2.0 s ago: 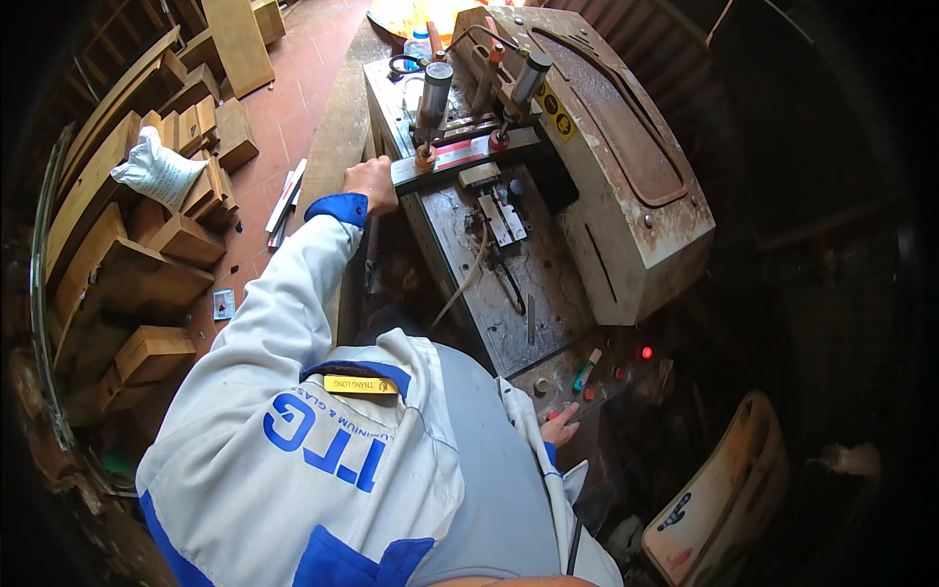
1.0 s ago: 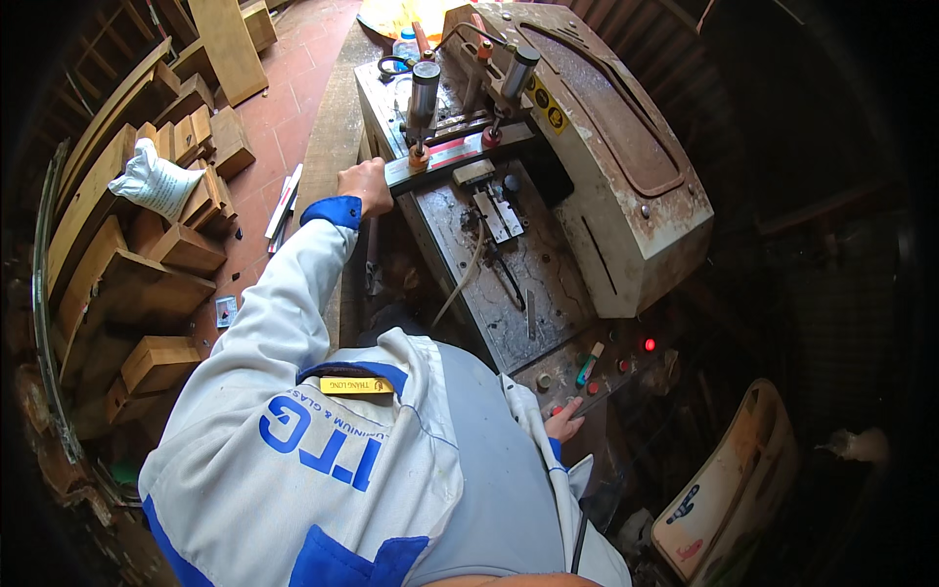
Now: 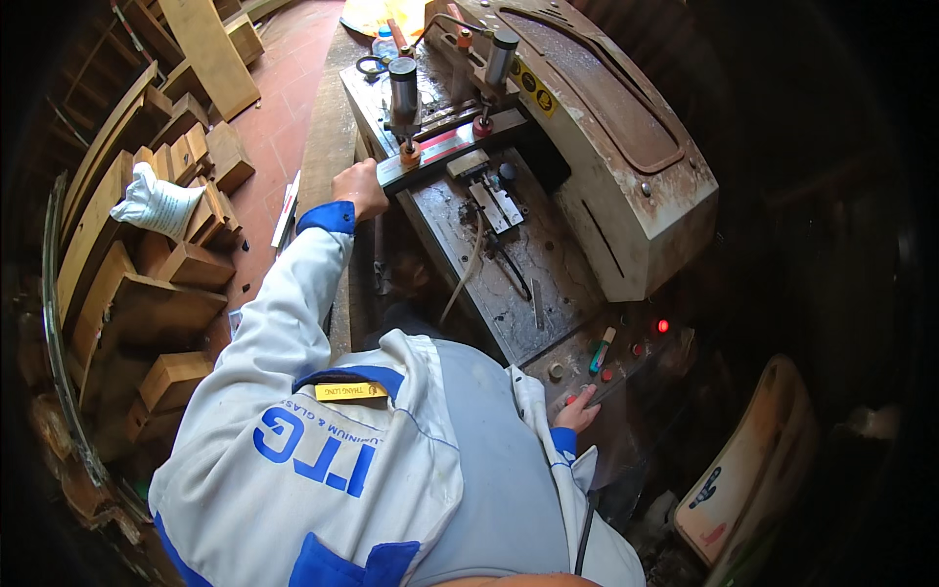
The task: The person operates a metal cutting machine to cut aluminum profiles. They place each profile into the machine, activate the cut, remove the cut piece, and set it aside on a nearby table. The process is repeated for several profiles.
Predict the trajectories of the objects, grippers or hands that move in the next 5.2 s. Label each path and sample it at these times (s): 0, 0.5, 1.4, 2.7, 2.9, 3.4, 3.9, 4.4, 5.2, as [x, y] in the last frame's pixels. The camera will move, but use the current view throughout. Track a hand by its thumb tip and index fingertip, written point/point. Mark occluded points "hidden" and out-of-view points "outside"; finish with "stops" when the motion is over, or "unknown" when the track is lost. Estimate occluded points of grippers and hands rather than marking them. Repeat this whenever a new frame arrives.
right hand: [592, 385]/[598, 403] [591, 385]/[596, 404] [547, 294]/[569, 278] [501, 170]/[525, 176] [503, 180]/[528, 176] [510, 171]/[530, 179] [541, 253]/[566, 243] [612, 401]/[584, 396] [610, 389]/[590, 404]

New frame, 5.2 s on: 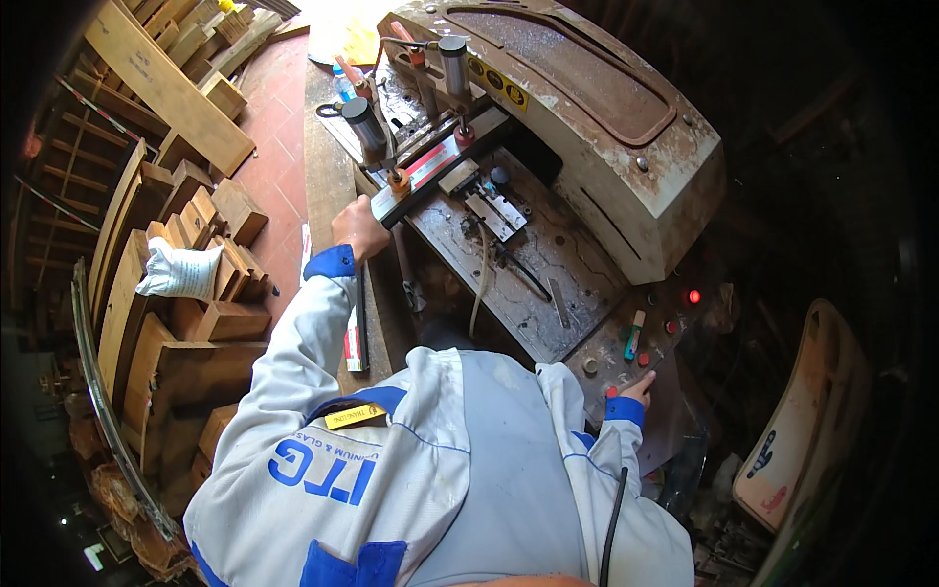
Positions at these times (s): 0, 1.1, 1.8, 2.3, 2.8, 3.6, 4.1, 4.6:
aluminum profile with red and white film: [430, 167] [430, 166] [434, 165] [421, 161] [414, 155] [425, 163] [442, 170] [421, 189]
left hand: [379, 228]/[367, 211] [379, 227]/[369, 211] [379, 225]/[370, 209] [373, 221]/[363, 207] [378, 221]/[357, 202] [377, 220]/[365, 207] [396, 229]/[380, 206] [396, 254]/[380, 236]
right hand: [653, 368]/[636, 385] [655, 368]/[635, 388] [653, 364]/[636, 389] [645, 366]/[637, 371] [629, 365]/[637, 371] [564, 387]/[589, 366] [576, 388]/[603, 365] [535, 316]/[550, 294]

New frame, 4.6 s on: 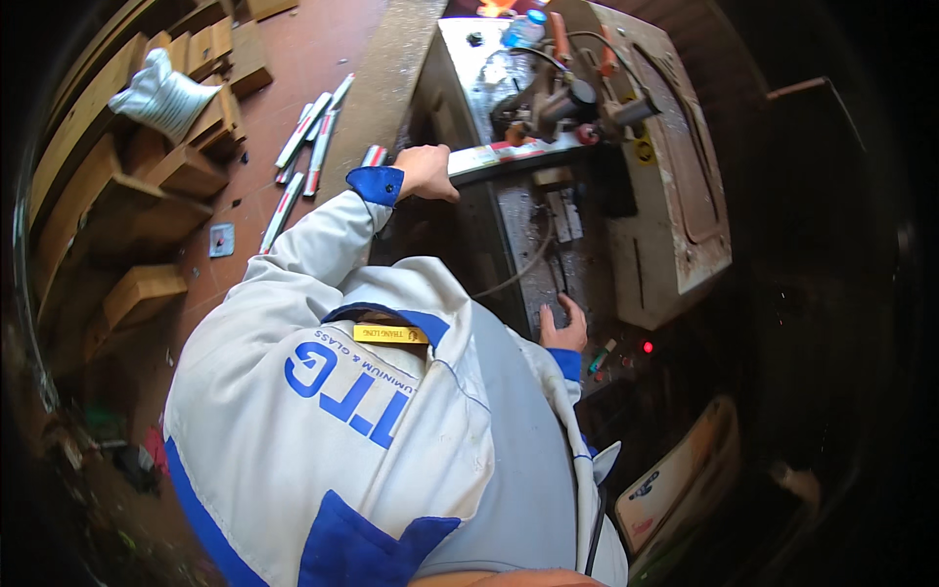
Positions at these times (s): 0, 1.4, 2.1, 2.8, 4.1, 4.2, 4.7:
aluminum profile with red and white film: [506, 154] [429, 212] [445, 182] [481, 152] [513, 147] stops
left hand: [451, 196]/[437, 169] [321, 223]/[339, 179] [374, 229]/[372, 193] [421, 187]/[404, 154] [443, 184]/[434, 147] [441, 183]/[432, 146] [447, 177]/[439, 143]
right hand: [542, 309]/[559, 296] [476, 183]/[437, 186] [467, 182]/[496, 182] [435, 176]/[489, 168] [452, 155]/[505, 151] [449, 155]/[503, 152] [462, 152]/[514, 153]

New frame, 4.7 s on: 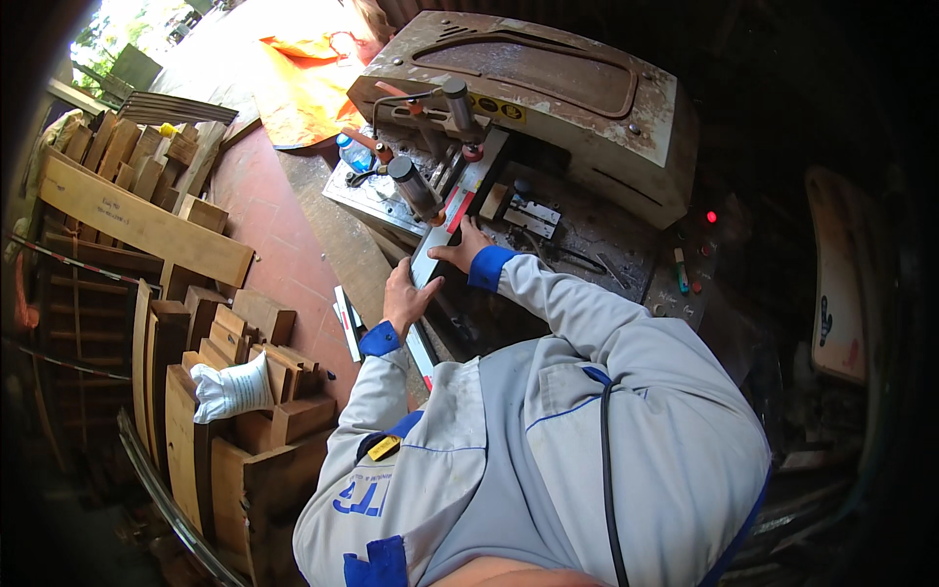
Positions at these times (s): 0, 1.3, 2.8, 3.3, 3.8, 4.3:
right hand: [427, 257]/[463, 211] [439, 266]/[470, 212] [656, 342]/[661, 311] [670, 338]/[680, 315] [676, 353]/[680, 323] [692, 325]/[700, 310]

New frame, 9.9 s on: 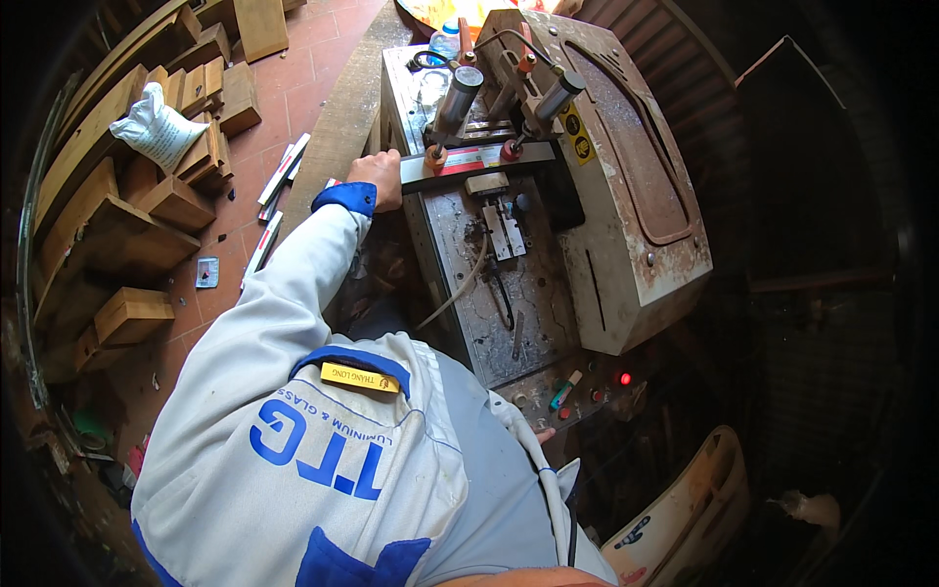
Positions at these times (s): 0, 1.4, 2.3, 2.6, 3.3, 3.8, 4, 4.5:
right hand: [547, 430]/[518, 443] [545, 430]/[519, 445] [547, 429]/[520, 442] [545, 427]/[522, 442] [545, 429]/[520, 443] [544, 427]/[528, 440] [542, 428]/[537, 440] unknown

